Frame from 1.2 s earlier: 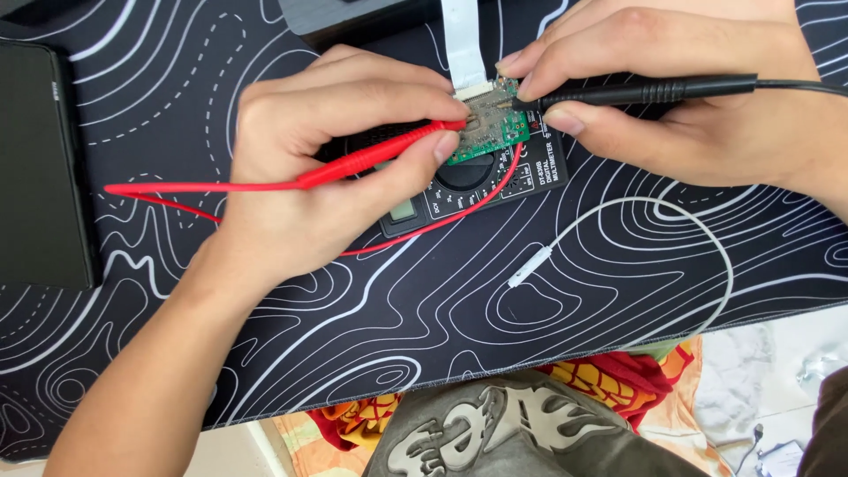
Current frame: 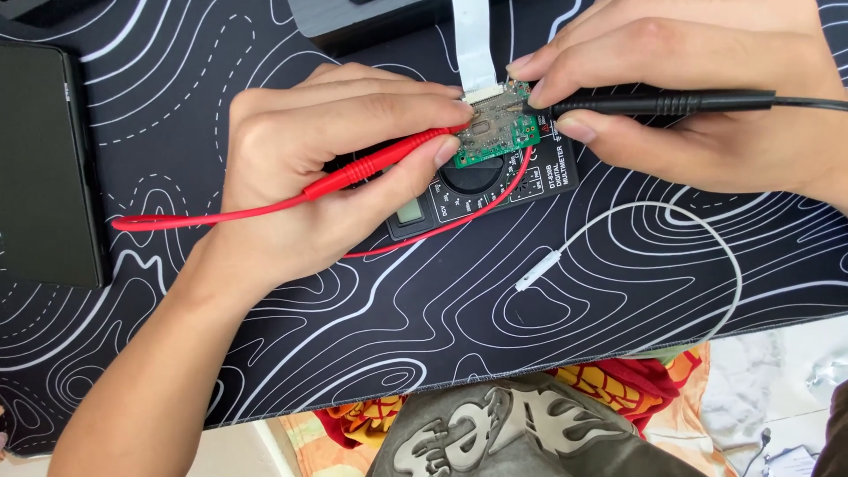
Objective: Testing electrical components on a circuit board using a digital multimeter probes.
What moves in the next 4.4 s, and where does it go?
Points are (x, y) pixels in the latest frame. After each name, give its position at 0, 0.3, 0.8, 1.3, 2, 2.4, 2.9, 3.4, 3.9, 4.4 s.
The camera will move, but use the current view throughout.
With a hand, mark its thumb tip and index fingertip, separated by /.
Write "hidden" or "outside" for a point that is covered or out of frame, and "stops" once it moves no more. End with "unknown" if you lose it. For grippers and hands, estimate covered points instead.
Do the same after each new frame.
red multimeter probe: (382, 159) (379, 156) (364, 159) (357, 149) (384, 146) (397, 148) (396, 152) (371, 163) (369, 163) (377, 169)
black multimeter probe: (661, 103) (660, 105) (657, 110) (656, 117) (652, 120) (652, 116) (668, 94) (662, 105) (660, 109) (663, 113)
left hand: (453, 140)/(464, 119) (451, 138)/(462, 119) (437, 143)/(453, 119) (440, 141)/(447, 117) (464, 125)/(473, 105) (473, 123)/(487, 96) (466, 125)/(488, 102) (448, 137)/(460, 124) (453, 143)/(463, 122) (454, 143)/(468, 126)
right hand: (562, 120)/(539, 96) (561, 121)/(537, 98) (562, 127)/(537, 101) (561, 130)/(539, 106) (558, 131)/(534, 109) (555, 126)/(532, 104) (568, 104)/(543, 87) (567, 112)/(541, 96) (566, 118)/(539, 93) (568, 119)/(540, 94)

